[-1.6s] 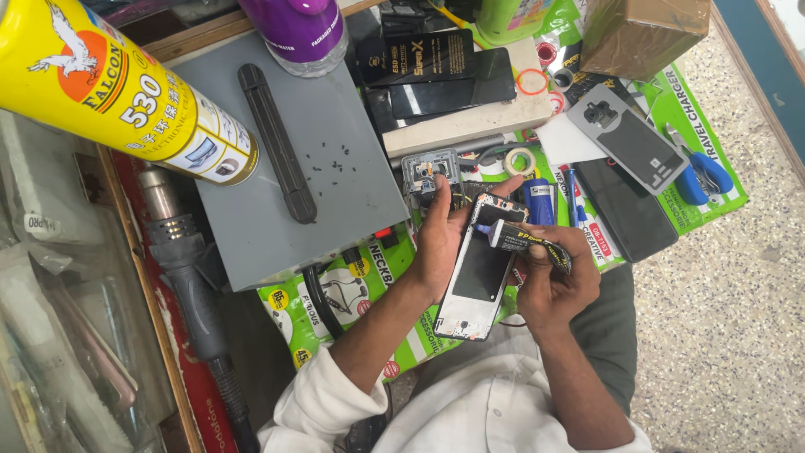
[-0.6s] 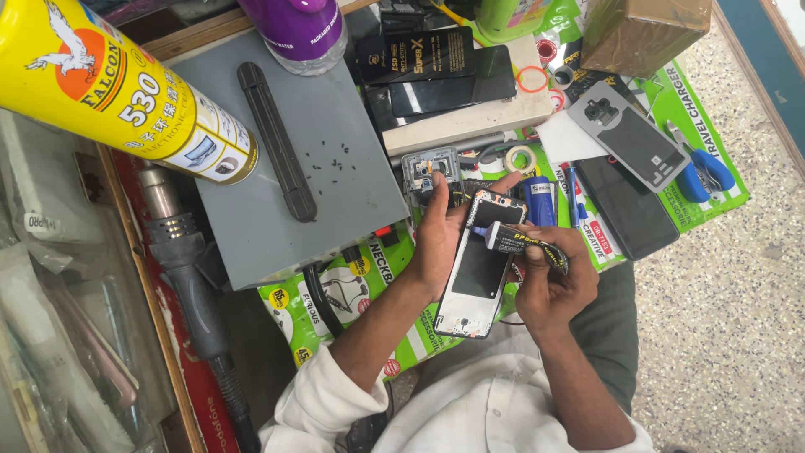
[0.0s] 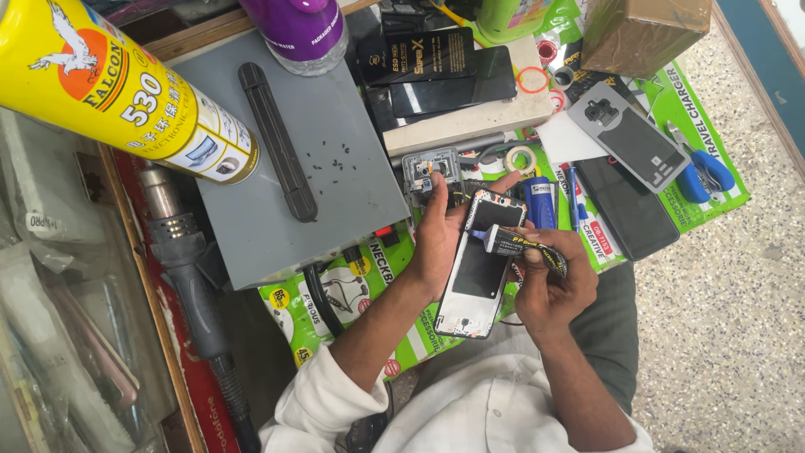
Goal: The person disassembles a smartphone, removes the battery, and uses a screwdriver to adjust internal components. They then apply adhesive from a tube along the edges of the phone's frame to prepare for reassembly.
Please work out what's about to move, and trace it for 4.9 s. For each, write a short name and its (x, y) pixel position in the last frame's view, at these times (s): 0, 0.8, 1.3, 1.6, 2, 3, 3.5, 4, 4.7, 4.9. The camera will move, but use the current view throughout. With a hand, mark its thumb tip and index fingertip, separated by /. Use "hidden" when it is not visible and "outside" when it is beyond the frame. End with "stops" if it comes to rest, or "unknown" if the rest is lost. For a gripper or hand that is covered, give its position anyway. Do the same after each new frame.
black adhesive tube with purple nozzle: (519, 245) (517, 248) (517, 247) (517, 250) (514, 253) (513, 258) (515, 254) (512, 258) stops
right hand: (532, 242)/(536, 236) (530, 244)/(534, 238) (529, 244)/(536, 238) (527, 247)/(534, 240) (525, 248)/(530, 243) (522, 254)/(529, 249) (528, 249)/(532, 244) (521, 254)/(527, 248) (520, 260)/(527, 252) (523, 265)/(529, 255)

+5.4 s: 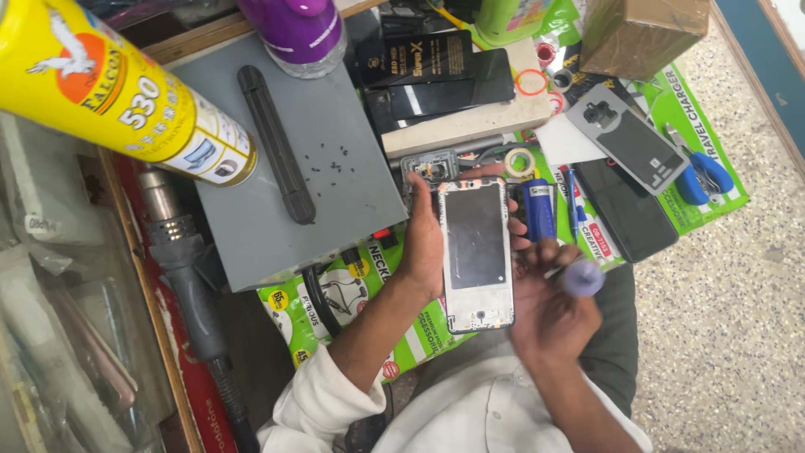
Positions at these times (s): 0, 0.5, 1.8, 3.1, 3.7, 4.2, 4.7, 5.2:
smartphone frame with white and black interior: (477, 255) (488, 228) (485, 254) stops
black adhesive tube with purple nozzle: (576, 277) (552, 269) (539, 247) (531, 247) (527, 251) (528, 253) (526, 256) (523, 258)
left hand: (402, 174)/(495, 165) (453, 190)/(525, 182) (464, 216)/(516, 218) (463, 217)/(517, 210) (465, 218)/(517, 208) (465, 215)/(517, 204) (467, 215)/(516, 200) (467, 213)/(513, 196)
right hand: (571, 276)/(560, 268) (582, 270)/(549, 265) (553, 248)/(558, 241) (543, 248)/(550, 239) (538, 252)/(547, 243) (540, 254)/(548, 245) (535, 256)/(544, 247) (535, 259)/(545, 250)

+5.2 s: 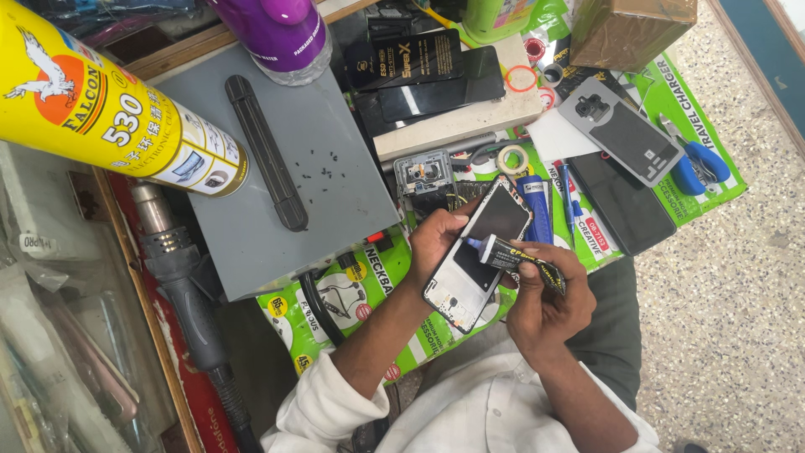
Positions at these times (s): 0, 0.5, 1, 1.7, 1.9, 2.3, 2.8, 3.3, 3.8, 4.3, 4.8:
black adhesive tube with purple nozzle: (516, 258) (512, 264) (511, 264) (506, 270) (508, 267) (507, 270) (507, 274) (505, 274) (505, 274) (503, 279) (501, 281)
right hand: (527, 259)/(537, 249) (524, 266)/(533, 255) (524, 265)/(532, 254) (517, 269)/(528, 261) (521, 265)/(532, 259) (519, 269)/(529, 263) (516, 272)/(526, 264) (516, 272)/(526, 264) (515, 272)/(525, 264) (514, 279)/(522, 268) (512, 281)/(520, 270)

